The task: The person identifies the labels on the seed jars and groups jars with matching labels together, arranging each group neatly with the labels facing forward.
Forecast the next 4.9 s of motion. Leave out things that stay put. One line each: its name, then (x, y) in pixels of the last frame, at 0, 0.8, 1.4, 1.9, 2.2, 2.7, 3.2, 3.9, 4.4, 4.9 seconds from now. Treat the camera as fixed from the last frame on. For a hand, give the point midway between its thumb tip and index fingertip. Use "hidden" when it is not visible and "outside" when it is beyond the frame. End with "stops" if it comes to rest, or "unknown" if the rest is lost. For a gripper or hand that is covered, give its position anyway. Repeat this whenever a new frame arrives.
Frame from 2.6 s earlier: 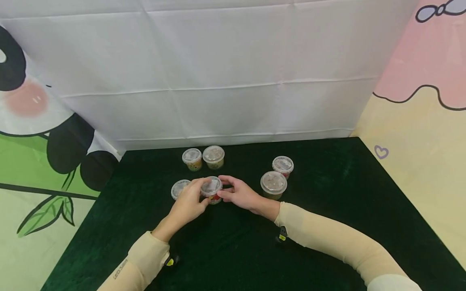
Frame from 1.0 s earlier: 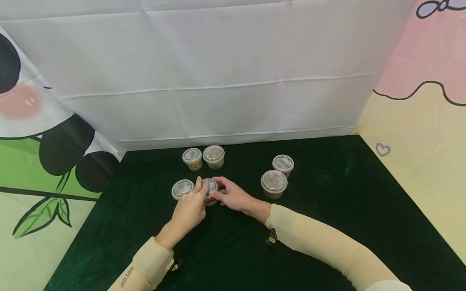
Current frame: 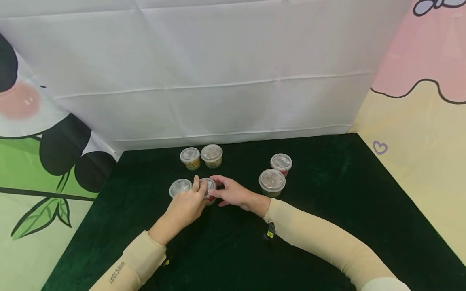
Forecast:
yellow-labeled seed jar: (272, 183) (272, 183) (272, 183) (274, 182) (275, 182) (274, 181) (272, 182) (266, 175) (257, 169) (249, 163)
left hand: (202, 191) (242, 189) (263, 184) (263, 183) (263, 183) (263, 184) (261, 180) (255, 172) (243, 160) (233, 153)
right hand: (204, 183) (268, 173) (280, 179) (277, 179) (276, 179) (275, 181) (272, 181) (270, 171) (260, 161) (254, 155)

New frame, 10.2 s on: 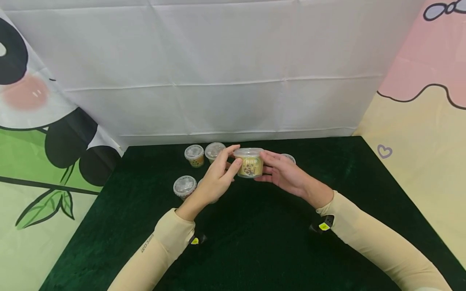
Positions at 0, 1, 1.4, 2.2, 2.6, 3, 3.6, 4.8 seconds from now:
yellow-labeled seed jar: (249, 162) (248, 161) (248, 160) (246, 159) (246, 158) (243, 153) (239, 151) (238, 152)
right hand: (251, 152) (250, 151) (250, 151) (247, 149) (247, 148) (242, 141) (236, 146) (237, 148)

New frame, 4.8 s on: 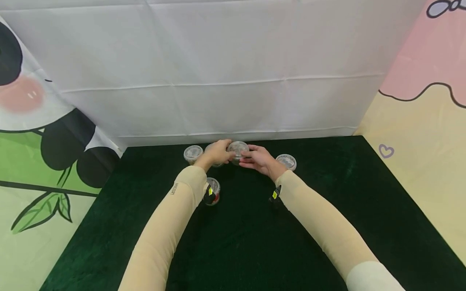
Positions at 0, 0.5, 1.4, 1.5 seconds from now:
right hand: (237, 149) (236, 149) (247, 143) (252, 140)

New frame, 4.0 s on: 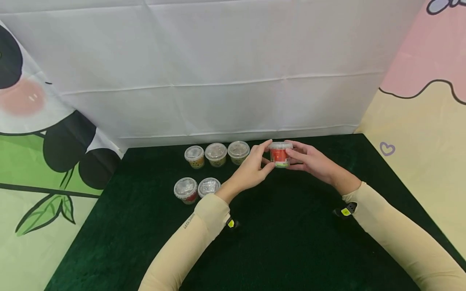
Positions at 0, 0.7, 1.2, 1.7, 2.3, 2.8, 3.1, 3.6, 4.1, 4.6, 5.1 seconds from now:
red-labeled seed jar: (281, 154) (261, 163) (252, 168) (252, 169) (250, 169) (248, 168) stops
left hand: (266, 152) (247, 160) (238, 165) (238, 166) (236, 165) (236, 165) (234, 164) (231, 162) stops
right hand: (279, 146) (262, 155) (252, 159) (251, 159) (249, 159) stops

